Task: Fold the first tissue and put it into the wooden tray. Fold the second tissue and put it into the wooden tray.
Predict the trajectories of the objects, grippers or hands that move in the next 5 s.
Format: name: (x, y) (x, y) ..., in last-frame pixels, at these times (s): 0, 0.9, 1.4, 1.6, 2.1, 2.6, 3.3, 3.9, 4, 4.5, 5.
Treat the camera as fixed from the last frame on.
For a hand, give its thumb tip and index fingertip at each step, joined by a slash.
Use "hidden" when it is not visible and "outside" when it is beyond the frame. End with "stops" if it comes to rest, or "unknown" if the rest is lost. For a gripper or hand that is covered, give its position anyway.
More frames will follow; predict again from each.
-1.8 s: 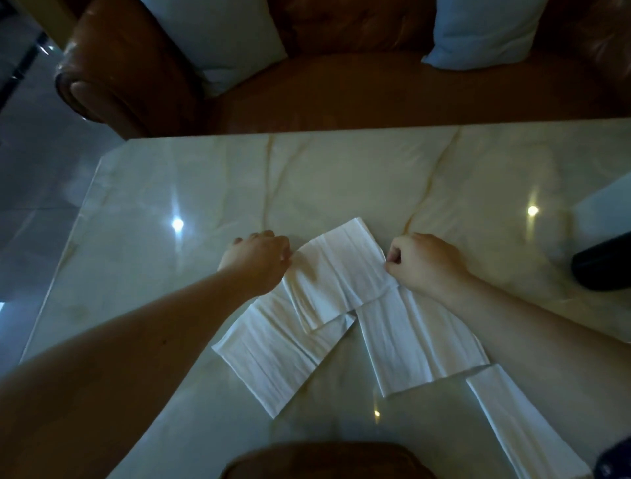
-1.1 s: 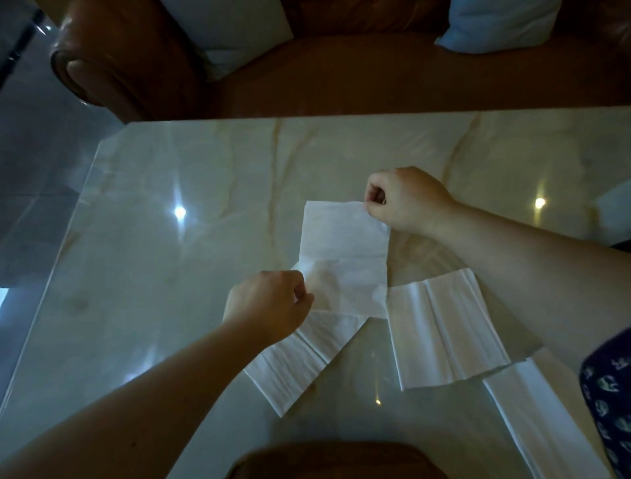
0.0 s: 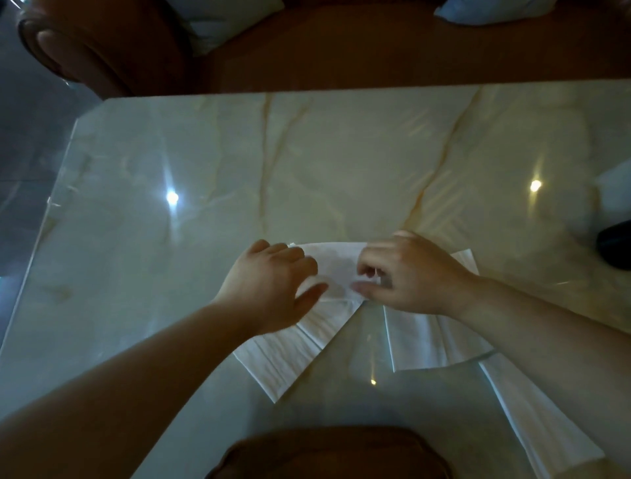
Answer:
white tissue: (337, 270) (327, 266) (315, 330) (320, 401) outside stops
white tissue: (294, 341) (294, 341) (294, 341) (294, 341) (294, 341) (294, 341) (292, 309) (284, 342) (284, 342) stops
left hand: (323, 284)/(309, 277) (302, 248)/(299, 245) (261, 311)/(254, 318) (259, 389)/(252, 395) outside (244, 349)/(237, 345) (240, 341)/(224, 353) (233, 335)/(233, 322) (229, 352)/(229, 349) (240, 325)/(239, 313) (245, 326)/(245, 323)
right hand: (352, 285)/(367, 278) (358, 241)/(361, 240) (361, 304)/(369, 305) (366, 381)/(375, 385) outside (364, 354)/(373, 351) (327, 262)/(327, 263) (298, 334)/(303, 338) (302, 350)/(304, 353) (307, 314)/(316, 304) (307, 326)/(312, 327)

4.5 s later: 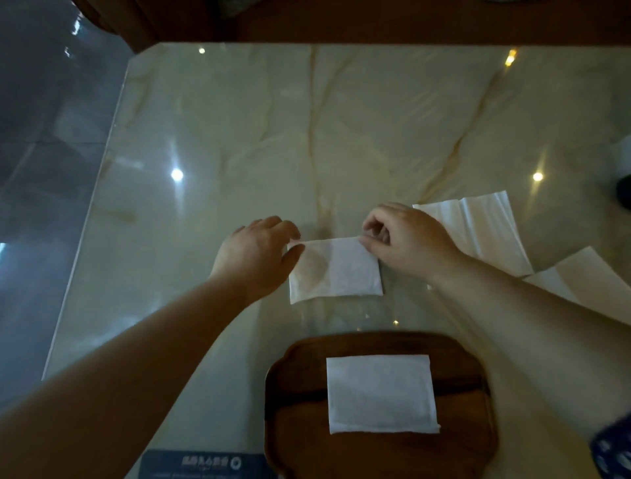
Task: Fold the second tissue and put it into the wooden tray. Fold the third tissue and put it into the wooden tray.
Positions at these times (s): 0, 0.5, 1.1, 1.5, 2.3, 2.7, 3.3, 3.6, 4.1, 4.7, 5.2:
white tissue: (335, 269) (334, 272) (379, 370) (383, 398) (379, 394) stops
white tissue: (475, 232) (475, 232) (475, 232) (475, 232) (475, 232) (478, 241) (462, 240) (457, 257) (460, 281) (452, 285) (442, 279)
left hand: (300, 243)/(297, 235) (303, 245)/(302, 244) (330, 337)/(326, 333) (340, 360)/(338, 360) (409, 259)/(397, 250) (438, 215)/(429, 195) (419, 247)/(407, 252) (424, 277)/(403, 281) (444, 246)/(440, 241) (441, 271)/(432, 260) (416, 257)/(413, 253)
right hand: (361, 236)/(367, 229) (361, 245)/(365, 246) (416, 334)/(420, 326) (419, 368)/(419, 361) (512, 266)/(520, 258) (514, 246)/(531, 246) (501, 213)/(503, 212) (485, 221)/(474, 213) (489, 270)/(478, 253) (486, 275)/(495, 274) (493, 265)/(498, 266)

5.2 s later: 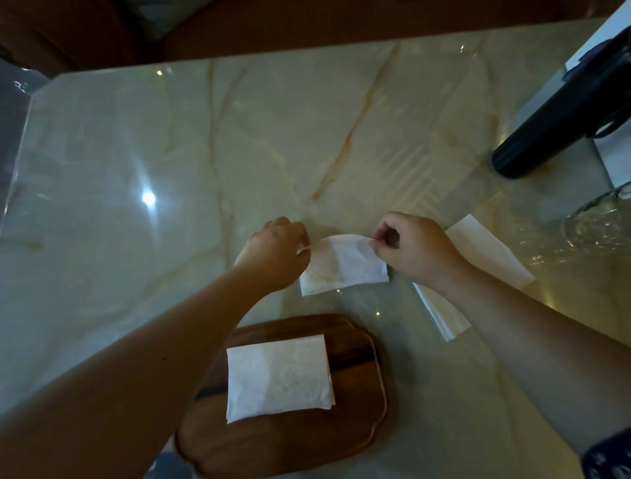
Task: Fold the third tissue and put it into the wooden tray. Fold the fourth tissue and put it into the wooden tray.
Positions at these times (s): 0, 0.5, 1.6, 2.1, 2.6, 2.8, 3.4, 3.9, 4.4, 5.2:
white tissue: (343, 264) (308, 312) (297, 378) stops
white tissue: (475, 267) (475, 267) (475, 267) (481, 283) (467, 277) (465, 276) (481, 297) (482, 322) (481, 325) (444, 335)
left hand: (308, 245)/(307, 243) (254, 297)/(253, 287) (263, 358)/(271, 326) (380, 331)/(385, 273) (429, 274)/(424, 225) (425, 256)/(410, 238) (458, 304)/(442, 285) (424, 322)/(431, 313) (455, 308)/(449, 278) (398, 313)/(400, 304)
right hand: (374, 243)/(378, 244) (337, 296)/(340, 289) (330, 371)/(338, 332) (438, 345)/(443, 290) (515, 293)/(521, 260) (519, 276)/(529, 262) (515, 255)/(510, 256) (514, 342)/(500, 334) (503, 334)/(502, 282) (476, 326)/(482, 309)

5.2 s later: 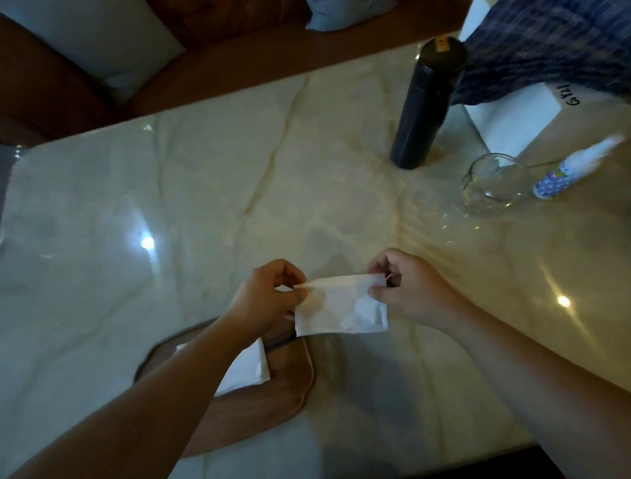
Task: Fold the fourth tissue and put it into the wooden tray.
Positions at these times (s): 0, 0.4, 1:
white tissue: (341, 304) (234, 354) (185, 380)
left hand: (305, 292)/(303, 284) (207, 336)/(205, 329) (172, 362)/(167, 359)
right hand: (370, 293)/(370, 278) (276, 325)/(275, 324) (235, 343)/(228, 345)

